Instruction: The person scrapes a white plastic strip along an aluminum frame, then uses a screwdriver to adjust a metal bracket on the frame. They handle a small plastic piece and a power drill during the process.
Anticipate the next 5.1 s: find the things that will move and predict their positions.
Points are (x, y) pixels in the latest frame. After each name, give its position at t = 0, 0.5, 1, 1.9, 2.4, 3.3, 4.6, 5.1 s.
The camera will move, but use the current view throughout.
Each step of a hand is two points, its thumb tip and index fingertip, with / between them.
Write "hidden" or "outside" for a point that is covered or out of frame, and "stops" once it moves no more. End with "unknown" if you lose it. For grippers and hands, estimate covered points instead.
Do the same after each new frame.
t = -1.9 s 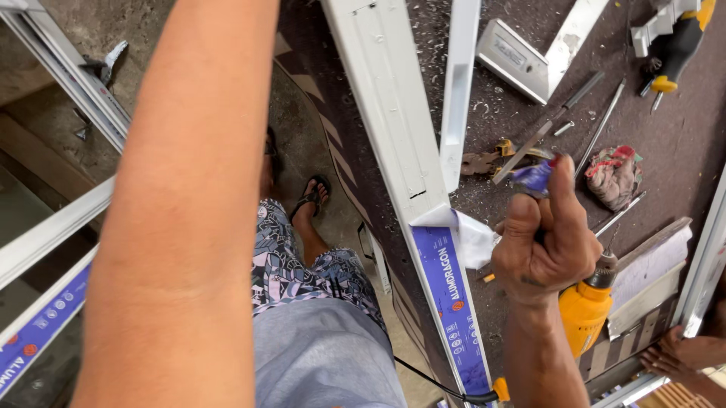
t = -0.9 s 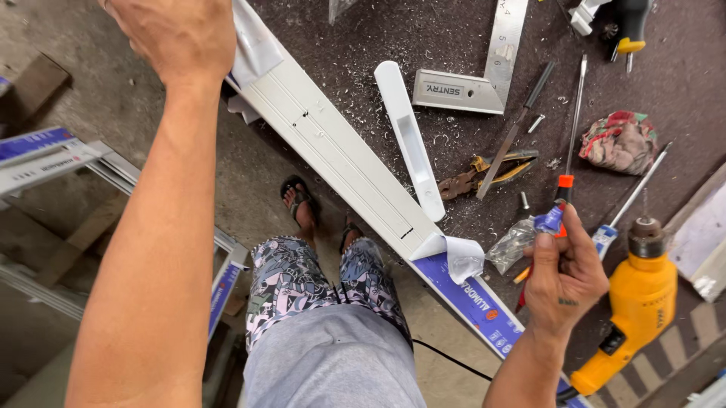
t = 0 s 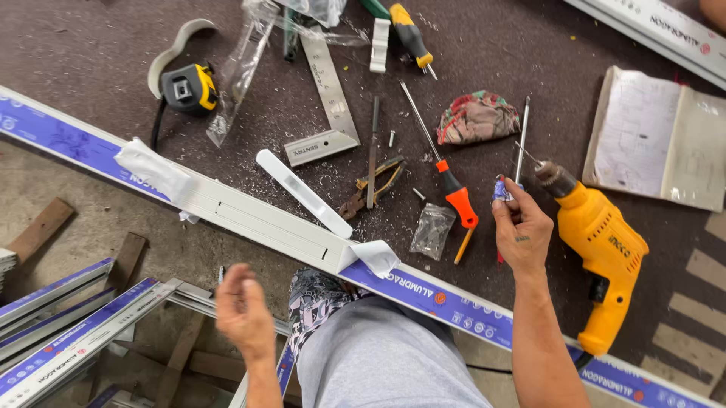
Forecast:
red and yellow pencil with blue taped end: (500, 219) (482, 207) stops
long screwdriver with orange and black handle: (439, 158) (437, 162) (495, 183) (472, 206) (408, 240) (398, 269) (385, 285) (360, 280)
flat metal file with dark handle: (373, 151) (371, 188) (389, 113) (371, 123) stops
rusty pliers with yellow and black handles: (371, 187) (371, 187) (371, 187) (389, 246) (380, 311) (344, 291) (349, 277) (349, 275)
left hand: (251, 279)/(244, 264) (373, 141)/(380, 130) (370, 146)/(356, 142) (384, 270)/(364, 259) (381, 336)/(382, 318) (325, 312)/(337, 290) (329, 288)/(333, 299) (330, 286)/(334, 297)
right hand: (496, 199)/(505, 177) (444, 207)/(452, 175) (480, 223)/(489, 194) (451, 254)/(451, 229) (403, 301)/(408, 267) (375, 330)/(378, 311) (440, 322)/(408, 273) (420, 317)/(378, 262)

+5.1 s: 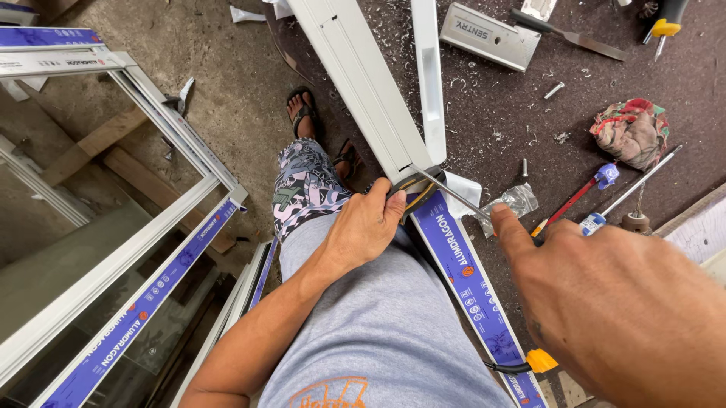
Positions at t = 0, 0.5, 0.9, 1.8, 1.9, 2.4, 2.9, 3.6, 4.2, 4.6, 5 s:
long screwdriver with orange and black handle: (476, 211) (471, 242) (464, 238) (467, 237) (471, 236) (459, 241) (453, 238) (444, 235) (455, 230) (451, 230) (442, 226)
right hand: (550, 292)/(512, 205) (497, 301)/(490, 242) (484, 283)/(474, 237) (500, 295)/(483, 235) (499, 292)/(482, 233) (483, 309)/(468, 242) (467, 288)/(460, 234) (451, 277)/(448, 236) (477, 285)/(466, 230) (473, 285)/(466, 241) (444, 266)/(443, 221)

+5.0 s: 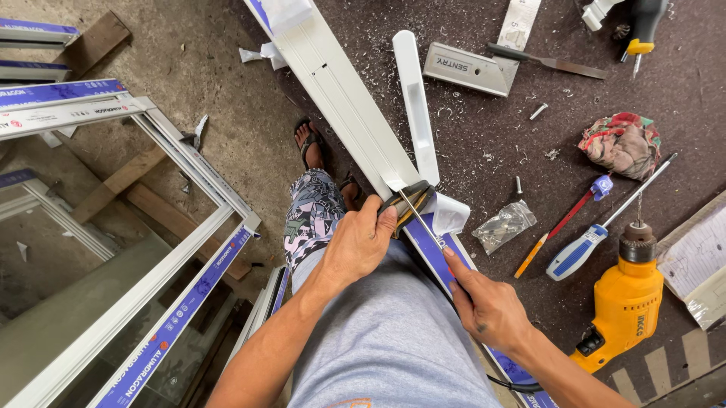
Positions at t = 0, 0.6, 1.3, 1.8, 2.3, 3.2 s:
long screwdriver with orange and black handle: (441, 245) (445, 240) (445, 240) (457, 233) (456, 229) (451, 227)
rusty pliers with yellow and black handles: (404, 205) (403, 200) (398, 200) (396, 194) (392, 192) (385, 191)
left hand: (396, 207)/(383, 226) (393, 205)/(380, 222) (388, 202)/(375, 215) (385, 192)/(373, 200) (383, 191)/(373, 204) (373, 187)/(364, 201)
right hand: (447, 284)/(442, 240) (455, 282)/(448, 232) (458, 280)/(449, 237) (485, 285)/(468, 233) (487, 279)/(475, 234) (481, 277)/(466, 222)

